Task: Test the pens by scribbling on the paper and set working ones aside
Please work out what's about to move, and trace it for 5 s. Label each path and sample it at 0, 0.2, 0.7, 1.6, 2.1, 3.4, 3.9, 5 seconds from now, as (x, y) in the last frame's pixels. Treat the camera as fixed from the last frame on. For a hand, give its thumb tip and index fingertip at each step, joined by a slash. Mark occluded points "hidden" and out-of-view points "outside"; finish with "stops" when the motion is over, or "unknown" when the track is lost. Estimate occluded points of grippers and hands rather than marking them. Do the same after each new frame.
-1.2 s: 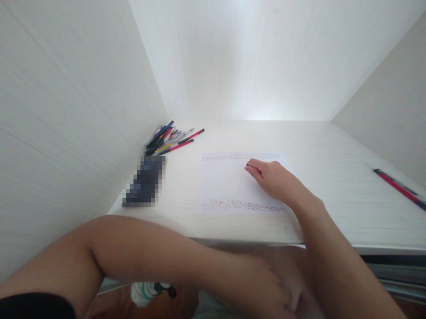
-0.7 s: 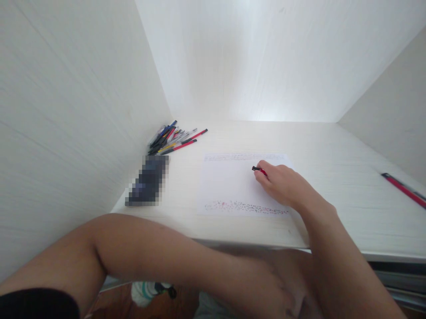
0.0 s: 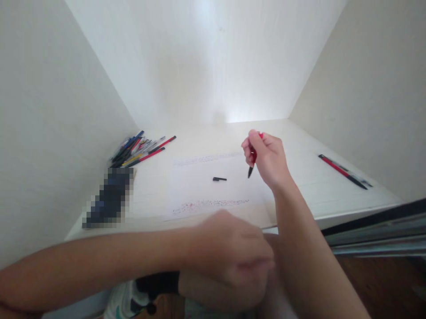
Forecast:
red pen barrel: (255, 150) (264, 148) (253, 154) (251, 160) (238, 157) (235, 162) (236, 163) (246, 164)
black pen grip section: (250, 170) (246, 162) (232, 167) (233, 169) (218, 159) (216, 162) (218, 161) (190, 156)
left hand: (267, 261)/(258, 256) (242, 186)/(229, 187) (227, 173)/(217, 178) (231, 168)/(217, 184) (216, 162)/(215, 162) (213, 157)/(211, 172) (214, 159)/(213, 167) (195, 149)/(197, 150)
right hand: (248, 129)/(247, 151) (282, 110)/(271, 142) (270, 121)/(265, 155) (265, 127)/(265, 155) (240, 146)/(245, 162) (232, 164)/(235, 164) (232, 162)/(234, 168) (244, 167)/(241, 166)

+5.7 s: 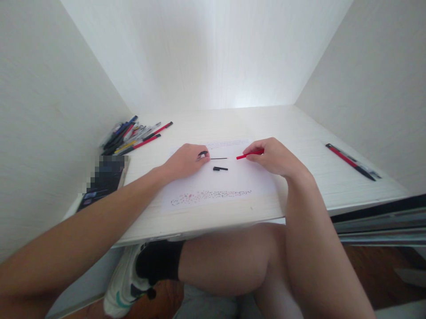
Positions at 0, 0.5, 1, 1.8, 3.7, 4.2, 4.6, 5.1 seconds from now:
red pen barrel: (249, 155) (244, 157) (247, 158) (242, 168) stops
thin ink refill: (219, 159) (216, 156) (219, 154) (227, 146) hidden (215, 183) (210, 188) (210, 187)
left hand: (207, 157)/(208, 162) (207, 154)/(206, 159) (207, 154)/(206, 158) (216, 152)/(215, 154) unknown
right hand: (248, 158)/(243, 157) (242, 158)/(239, 158) (242, 157)/(242, 157) (234, 142)/(234, 143) (204, 163)/(202, 183) (196, 196)/(195, 205) (196, 199)/(198, 200) (201, 200)/(197, 205)

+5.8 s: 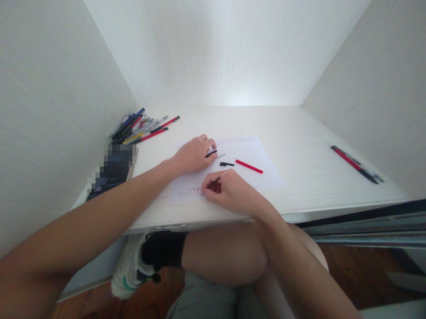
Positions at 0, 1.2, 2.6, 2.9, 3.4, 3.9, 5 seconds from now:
thin ink refill: (214, 182) (215, 181) (238, 133) stops
right hand: (207, 192)/(204, 198) (208, 192)/(205, 197) (231, 141)/(231, 142) stops

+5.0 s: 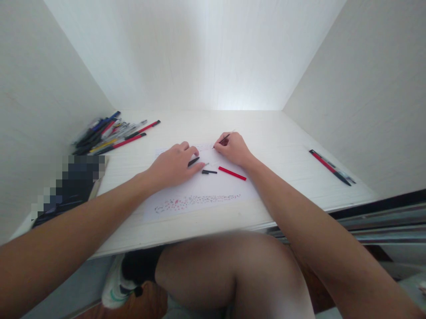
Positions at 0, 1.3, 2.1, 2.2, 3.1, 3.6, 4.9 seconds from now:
black pen grip section: (194, 161) (194, 161) hidden hidden (206, 176) (206, 177) (196, 159)
thin ink refill: (224, 139) (235, 127) (270, 144) (265, 157) (250, 179) (248, 181) (257, 181)
left hand: (203, 162)/(197, 158) (204, 162)/(199, 160) (199, 153)/(201, 158) (202, 152)/(203, 155) (223, 177)/(225, 177) (226, 178)/(227, 176) (195, 158)/(201, 156)
right hand: (217, 146)/(217, 148) (225, 130)/(227, 131) (254, 141)/(254, 144) (251, 152)/(251, 155) (235, 175)/(233, 177) (240, 176)/(229, 177) (245, 173)/(245, 177)

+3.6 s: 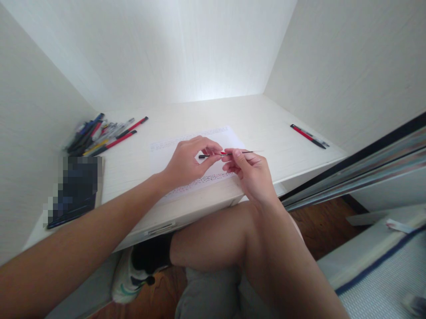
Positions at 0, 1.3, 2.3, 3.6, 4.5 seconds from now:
black pen grip section: (203, 157) (190, 147) (203, 135) (219, 151) (220, 150)
thin ink refill: (240, 152) (247, 152) (263, 146) (253, 149) (257, 149)
left hand: (220, 155)/(221, 153) (189, 146)/(194, 144) (196, 135)/(192, 135) (214, 151)/(209, 152) (215, 150)/(210, 153)
right hand: (232, 149)/(223, 153) (236, 147)/(236, 152) (255, 144)/(279, 132) (242, 148)/(265, 138) (246, 145)/(271, 136)

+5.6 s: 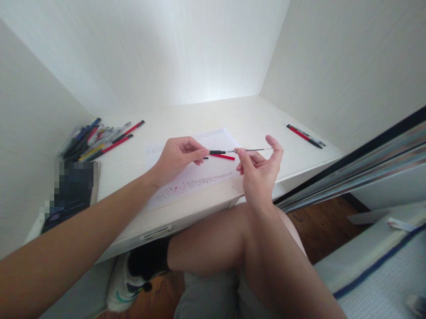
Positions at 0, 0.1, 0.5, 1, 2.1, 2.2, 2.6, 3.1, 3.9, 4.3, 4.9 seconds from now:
red pen barrel: (222, 157) (222, 157) (222, 157) (222, 157) (222, 157) (222, 157) (222, 157) (222, 157) (222, 157) (220, 148) (231, 139)
black pen grip section: (216, 152) (216, 153) (216, 152) (217, 152) (216, 152) (217, 152) (217, 153) (220, 156) (208, 140) (187, 130) (190, 134)
thin ink refill: (251, 150) (250, 150) (250, 149) (250, 150) (250, 149) (250, 149) (250, 149) (240, 152) (215, 126) (189, 117) (192, 122)
left hand: (210, 152)/(205, 155) (210, 152)/(205, 155) (211, 151)/(205, 155) (210, 151)/(205, 155) (211, 152)/(206, 155) (211, 152)/(206, 156) (212, 153)/(207, 156) (215, 156)/(211, 158) (209, 147)/(210, 141) (196, 135)/(195, 133) (195, 140)/(196, 137)
right hand: (239, 147)/(263, 137) (239, 147)/(262, 137) (238, 147)/(263, 137) (240, 147)/(264, 135) (239, 147)/(262, 136) (240, 147)/(263, 136) (239, 148)/(264, 134) (234, 150)/(250, 131) (232, 150)/(240, 128) (228, 149)/(222, 142) (230, 146)/(231, 130)

